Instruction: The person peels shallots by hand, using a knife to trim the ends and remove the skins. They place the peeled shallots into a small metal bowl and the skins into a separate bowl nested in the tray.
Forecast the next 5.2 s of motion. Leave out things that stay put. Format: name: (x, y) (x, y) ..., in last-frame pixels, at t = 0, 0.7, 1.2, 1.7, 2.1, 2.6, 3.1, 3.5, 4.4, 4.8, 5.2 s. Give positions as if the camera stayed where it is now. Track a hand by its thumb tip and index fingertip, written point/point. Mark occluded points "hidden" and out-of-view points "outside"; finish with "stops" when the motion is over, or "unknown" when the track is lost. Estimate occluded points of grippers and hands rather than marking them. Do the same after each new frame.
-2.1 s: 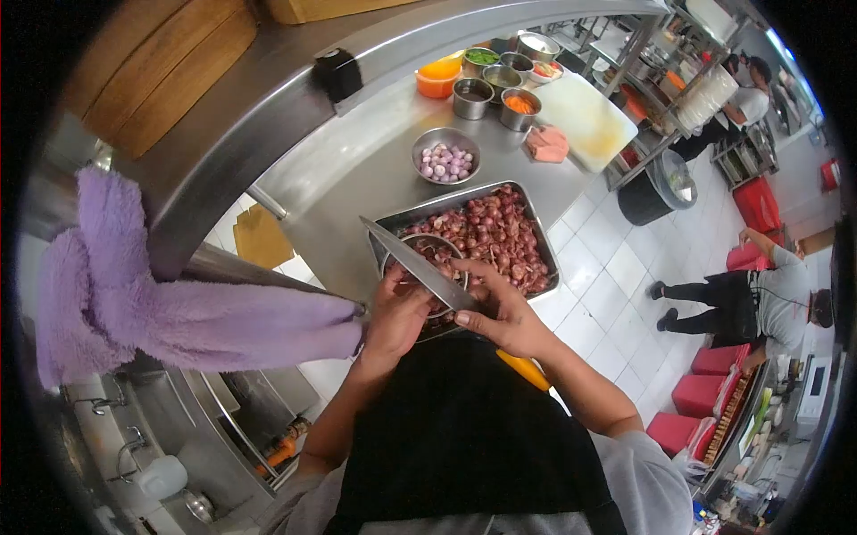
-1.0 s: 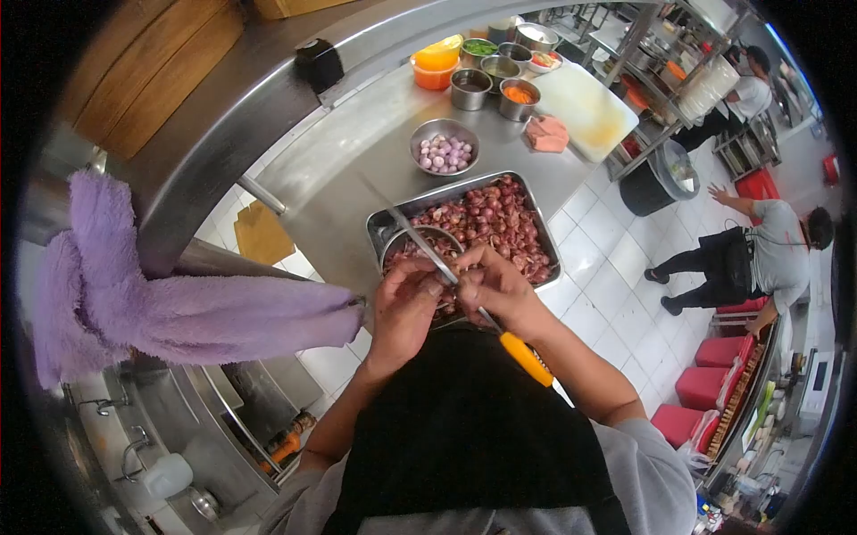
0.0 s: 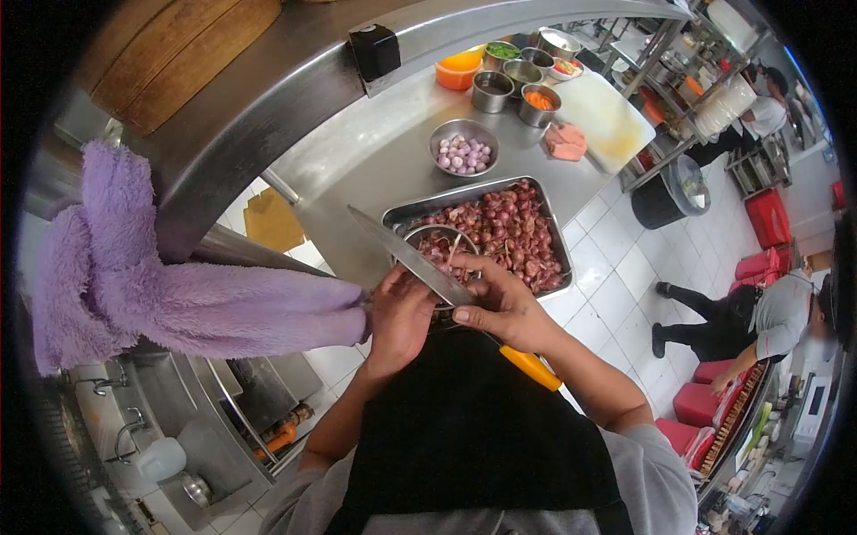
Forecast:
knife with yellow handle: (454, 294) (453, 286) (476, 286) (483, 295) (475, 304) (481, 292) (458, 300) (458, 303) (450, 303) stops
left hand: (427, 276)/(429, 255) (436, 285)/(436, 263) (440, 279)/(442, 260) (431, 274)/(425, 255) (436, 274)/(431, 258) (416, 267)/(421, 253) (424, 275)/(430, 257) (428, 279)/(430, 256) (426, 284)/(423, 260) (433, 286)/(428, 264) (435, 292)/(429, 272)
right hand: (457, 315)/(452, 262) (454, 305)/(460, 272) (473, 275)/(468, 271) (476, 288)/(465, 262) (472, 299)/(455, 266) (478, 285)/(467, 260) (462, 317)/(451, 265) (463, 325)/(453, 269) (457, 328)/(452, 270) (460, 329)/(455, 271) (457, 331)/(454, 281)

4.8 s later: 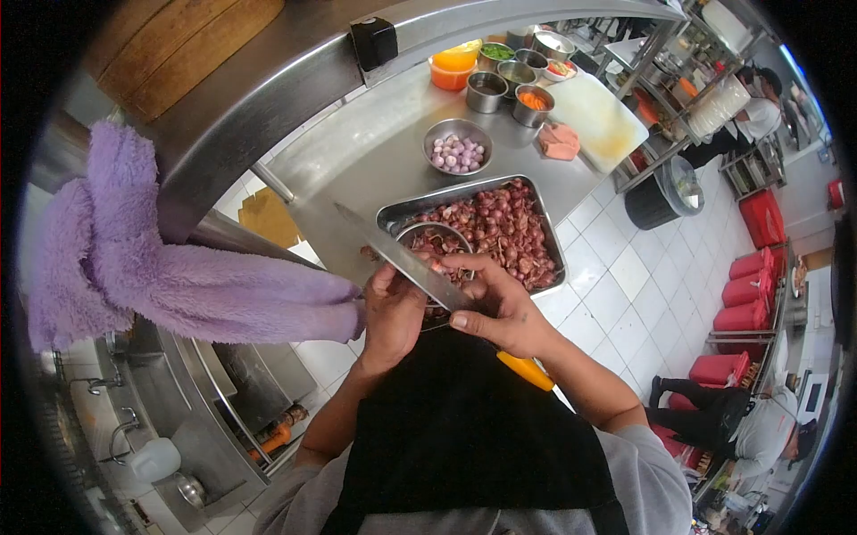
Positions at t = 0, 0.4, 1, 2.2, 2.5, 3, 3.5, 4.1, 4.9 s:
knife with yellow handle: (446, 294) (443, 299) (464, 287) (467, 285) (456, 294) (472, 282) (468, 288) (475, 287) (554, 291)
small shallot: (430, 265) (433, 268) (438, 272) (432, 264) (430, 263) (431, 263) (429, 261) (431, 265) (440, 140)
left hand: (427, 279)/(422, 258) (429, 286)/(423, 265) (426, 278)/(428, 261) (425, 269)/(419, 254) (426, 270)/(421, 252) (424, 271)/(426, 253) (423, 268)/(423, 254) (424, 268)/(423, 253) (438, 143)/(433, 136)
right hand: (454, 321)/(449, 264) (451, 324)/(448, 273) (472, 292)/(451, 266) (470, 287)/(454, 249) (463, 295)/(442, 256) (476, 275)/(450, 257) (468, 291)/(453, 252) (471, 283)/(450, 253) (556, 269)/(540, 258)

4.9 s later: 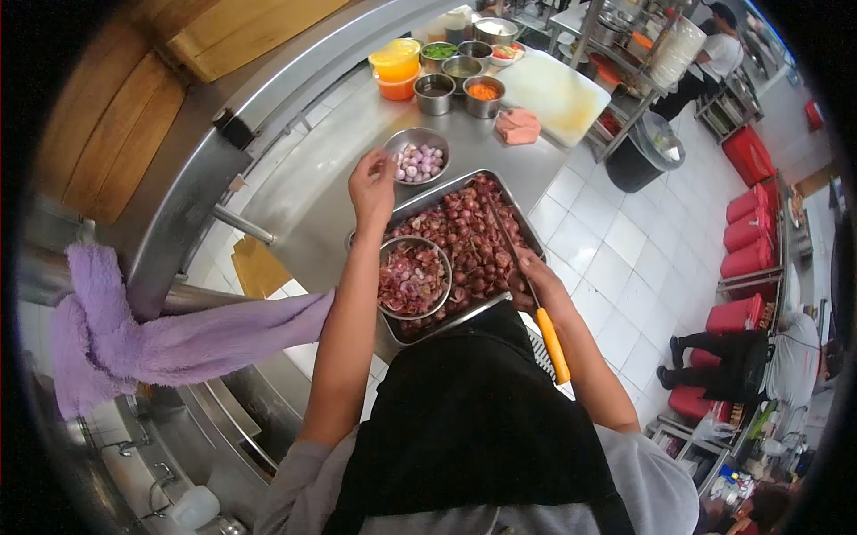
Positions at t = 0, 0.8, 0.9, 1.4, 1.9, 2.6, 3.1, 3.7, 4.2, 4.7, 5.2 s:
knife with yellow handle: (528, 281) (533, 287) (523, 293) (424, 291) (413, 293) (437, 296) (404, 309) (398, 306) (424, 296) (438, 288) (427, 308)
small shallot: hidden (447, 195) (435, 208) (394, 277) (391, 278) (386, 279) (385, 282) (386, 286) (395, 287) (380, 288) (391, 284)
left hand: (386, 160)/(381, 154) (453, 202)/(452, 190) (431, 213)/(436, 198) (400, 279)/(394, 256) (407, 291)/(399, 274) (369, 292)/(371, 270) (379, 296)/(375, 271) (382, 296)/(380, 279) (386, 294)/(386, 269) (377, 293)/(368, 273) (378, 287)/(381, 273)
right hand: (524, 259)/(508, 251) (533, 279)/(522, 266) (518, 278)/(507, 260) (433, 317)/(427, 262) (420, 314)/(424, 276) (435, 298)/(425, 273) (415, 331)/(402, 273) (410, 330)/(399, 274) (416, 287)/(412, 275) (428, 281)/(431, 266) (421, 302)/(405, 271)

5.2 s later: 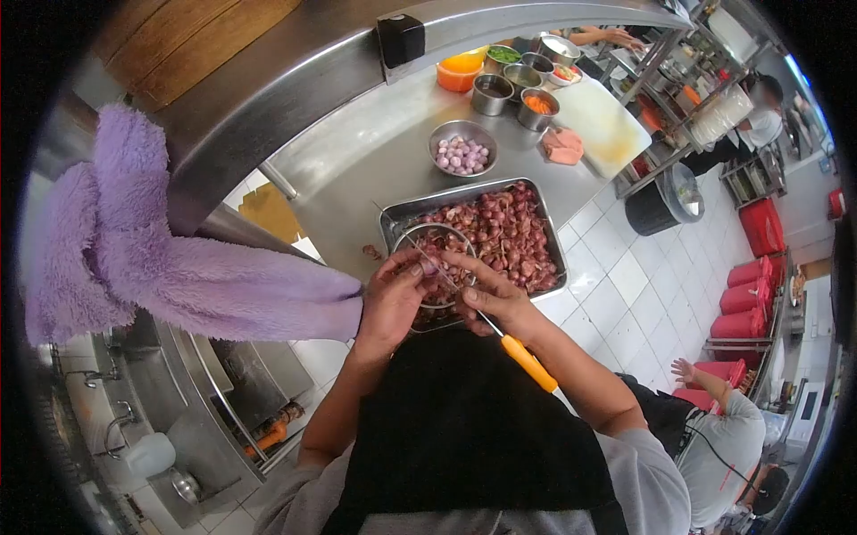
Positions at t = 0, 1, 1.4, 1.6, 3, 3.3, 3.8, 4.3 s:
left hand: (416, 266)/(422, 253) (423, 273)/(430, 250) (422, 277)/(422, 254) (425, 280)/(425, 255) (424, 287)/(418, 264) (427, 286)/(415, 257) (431, 282)/(421, 257) (424, 270)/(426, 252)
right hand: (465, 291)/(448, 257) (460, 308)/(450, 254) (461, 319)/(452, 262) (459, 321)/(454, 264) (462, 314)/(449, 270) (460, 321)/(445, 270) (476, 293)/(448, 267) (468, 304)/(450, 261)

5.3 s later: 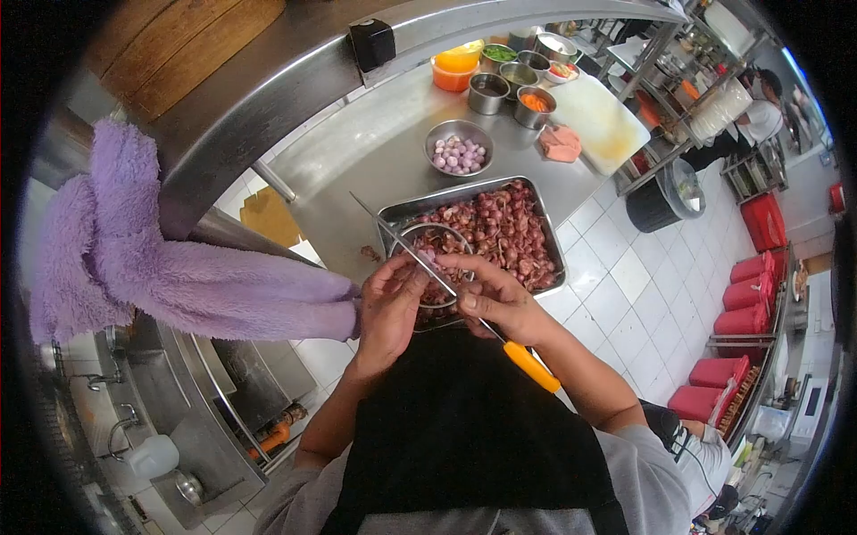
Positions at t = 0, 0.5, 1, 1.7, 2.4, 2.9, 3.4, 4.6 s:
knife with yellow handle: (457, 296) (459, 295) (480, 283) (461, 302) (473, 289) (482, 284) (456, 297) (479, 289)
small shallot: (424, 258) (429, 260) (423, 271) (429, 277) (431, 271) (422, 269) (434, 267) (418, 260)
right hand: (463, 302)/(442, 258) (465, 302)/(444, 259) (479, 275)/(458, 252) (465, 308)/(447, 266) (476, 286)/(448, 259) (483, 277)/(458, 250) (460, 306)/(445, 257) (475, 272)/(459, 251)

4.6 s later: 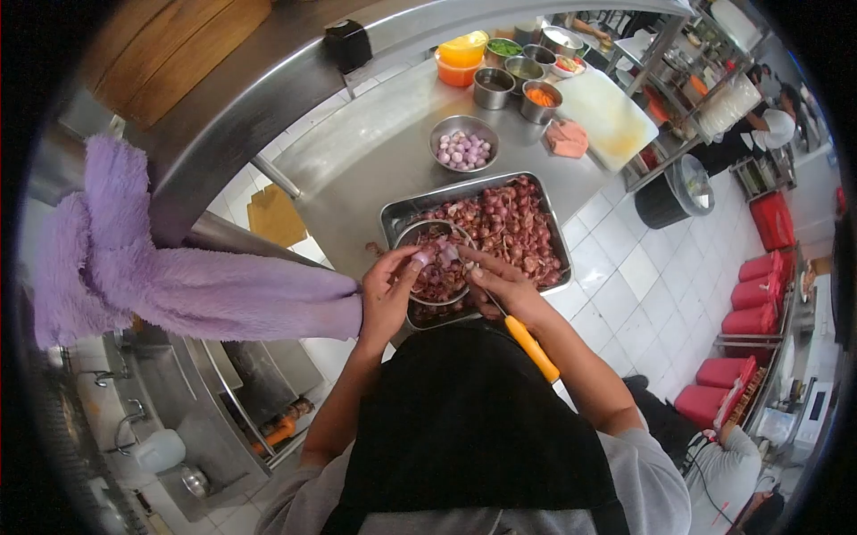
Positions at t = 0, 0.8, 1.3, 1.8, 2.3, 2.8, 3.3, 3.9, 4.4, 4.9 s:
knife with yellow handle: (482, 288) (557, 322) (554, 306) (556, 302) (594, 297) (602, 292) (617, 304) (622, 311) (621, 307) (609, 301)
small shallot: (420, 258) (457, 151) hidden hidden hidden hidden hidden hidden hidden hidden
left hand: (417, 262)/(418, 249) (463, 153)/(457, 144) unknown
right hand: (477, 270)/(462, 249) (556, 298)/(547, 284) (554, 287)/(541, 276) (552, 293)/(538, 278) (595, 296)/(583, 280) (605, 293)/(592, 279) (616, 298)/(603, 284) (624, 304)/(611, 290) (623, 300)/(608, 288) (610, 291)/(595, 281)

